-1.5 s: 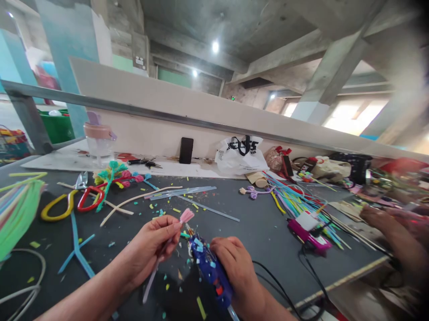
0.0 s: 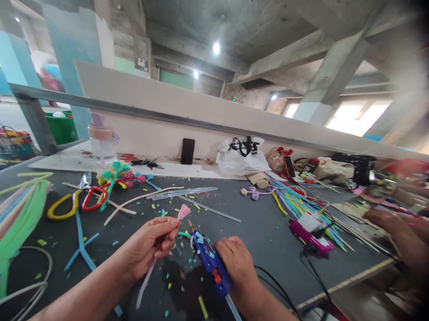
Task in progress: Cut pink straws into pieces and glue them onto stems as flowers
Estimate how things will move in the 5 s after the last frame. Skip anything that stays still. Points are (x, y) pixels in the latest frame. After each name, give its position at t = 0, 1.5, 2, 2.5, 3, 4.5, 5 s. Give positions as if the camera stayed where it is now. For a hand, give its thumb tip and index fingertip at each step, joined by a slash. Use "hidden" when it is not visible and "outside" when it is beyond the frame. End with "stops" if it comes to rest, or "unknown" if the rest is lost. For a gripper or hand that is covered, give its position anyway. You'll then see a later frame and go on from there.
pink flower on a stem: (166, 239) (159, 232) (201, 251) (205, 255) (207, 259) (205, 266) (205, 264)
blue hot glue gun: (211, 263) (230, 222) stops
left hand: (214, 219)/(207, 230) (211, 216)/(206, 228) (243, 235)/(238, 252) (243, 240)/(239, 259) (246, 245)/(241, 260) (249, 254)/(243, 264) (247, 251)/(241, 260)
right hand: (250, 251)/(248, 260) (234, 240)/(232, 243) (261, 239)/(265, 238) (260, 237)/(261, 243) (258, 236)/(260, 242) (257, 237)/(252, 241) (249, 251)/(248, 226)

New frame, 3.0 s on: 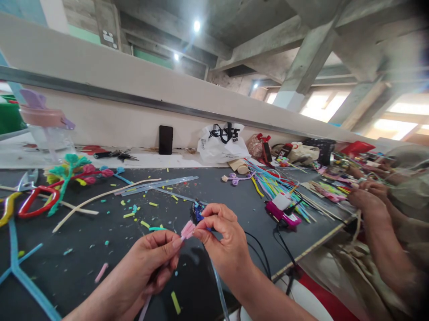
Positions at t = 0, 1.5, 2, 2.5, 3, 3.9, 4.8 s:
pink flower on a stem: (169, 260) (166, 269) (167, 266) (128, 246) (93, 237) (121, 248) (134, 256)
short pink straw piece: (101, 273) (101, 273) (101, 273) hidden hidden (152, 267) (159, 236)
left hand: (217, 238)/(211, 254) (219, 246)/(214, 258) (218, 243)/(212, 254) (185, 218)/(180, 225) (162, 200)/(157, 205) (187, 217)/(182, 228) (204, 232)/(191, 242)
right hand: (230, 226)/(232, 232) (228, 227)/(223, 232) (219, 244)/(219, 217) (206, 310)/(206, 293) (210, 258)/(200, 264) (204, 252)/(205, 254) (214, 226)/(213, 232)

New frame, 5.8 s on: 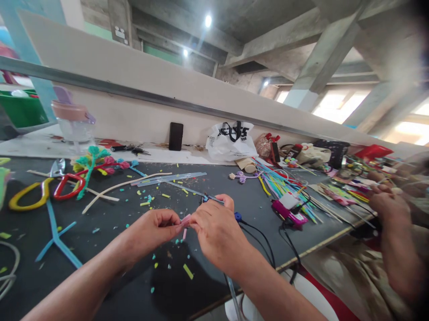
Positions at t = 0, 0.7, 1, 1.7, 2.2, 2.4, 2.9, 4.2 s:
left hand: (223, 224)/(212, 235) (224, 217)/(211, 231) (223, 218)/(209, 229) (218, 213)/(214, 226) (217, 220)/(221, 237) (223, 218)/(223, 223) unknown
right hand: (231, 221)/(228, 228) (232, 212)/(228, 207) (222, 222)/(220, 209) (225, 215)/(222, 206) (227, 224)/(221, 214) (226, 216)/(223, 212) (224, 216)/(220, 215) (224, 214)/(226, 209)

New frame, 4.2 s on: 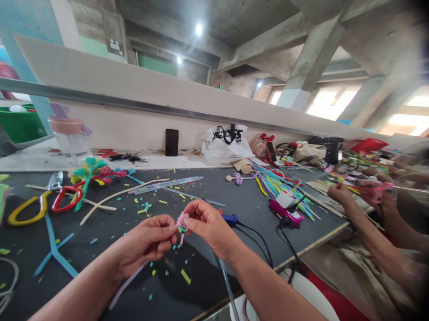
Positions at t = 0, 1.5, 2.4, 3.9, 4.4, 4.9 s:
pink flower on a stem: (160, 248) (127, 238) (120, 217) (157, 225) stops
blue hot glue gun: (227, 218) (227, 218) (211, 221) (213, 220) (214, 209) (201, 245)
left hand: (212, 227)/(210, 233) (189, 198)/(188, 204) (176, 201)/(172, 209) (201, 210)/(198, 219) (200, 207)/(197, 216) (200, 207)/(198, 213)
right hand: (217, 219)/(220, 214) (218, 228)/(219, 237) (262, 216)/(257, 209) (258, 224)/(237, 208) (256, 211)/(250, 199) (231, 242)/(229, 236)

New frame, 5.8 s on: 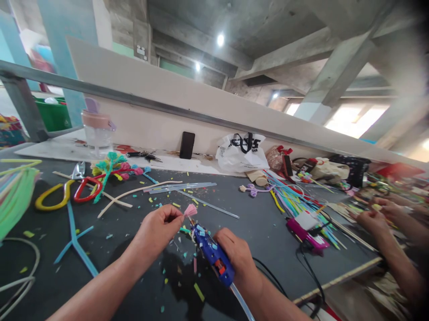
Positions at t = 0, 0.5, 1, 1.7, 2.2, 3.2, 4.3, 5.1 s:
pink flower on a stem: (172, 226) (172, 227) (168, 232) (165, 232) (169, 235) (180, 251) (177, 252) (179, 257)
blue hot glue gun: (213, 254) (213, 254) (214, 252) (224, 228) stops
short pink straw piece: (195, 265) (195, 265) (195, 265) (195, 265) (195, 271) (206, 240) (203, 240) hidden
left hand: (219, 215)/(216, 222) (220, 215)/(216, 223) (220, 212)/(214, 221) (217, 211)/(211, 218) (220, 216)/(213, 225) (230, 236)/(225, 247) (231, 237)/(219, 250) (235, 245)/(228, 250)
right hand: (249, 246)/(249, 251) (248, 247)/(249, 250) (249, 244)/(249, 247) (276, 229)/(262, 217) (234, 261)/(234, 268) (245, 236)/(238, 239) (243, 239)/(240, 246) (237, 249)/(235, 234)

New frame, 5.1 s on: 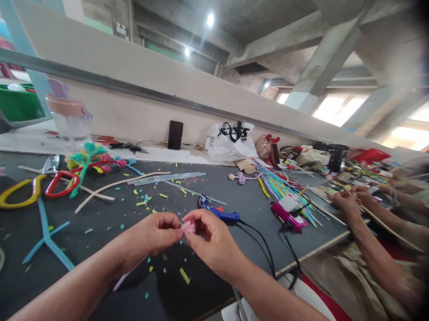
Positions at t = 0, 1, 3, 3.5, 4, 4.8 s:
pink flower on a stem: (162, 247) (152, 229) (136, 230) stops
left hand: (219, 231)/(213, 236) (205, 216)/(201, 226) unknown
right hand: (220, 234)/(219, 220) (241, 219)/(242, 195) (221, 255)/(233, 270) (220, 271)/(227, 282) (215, 287)/(223, 295) (211, 281)/(214, 292)

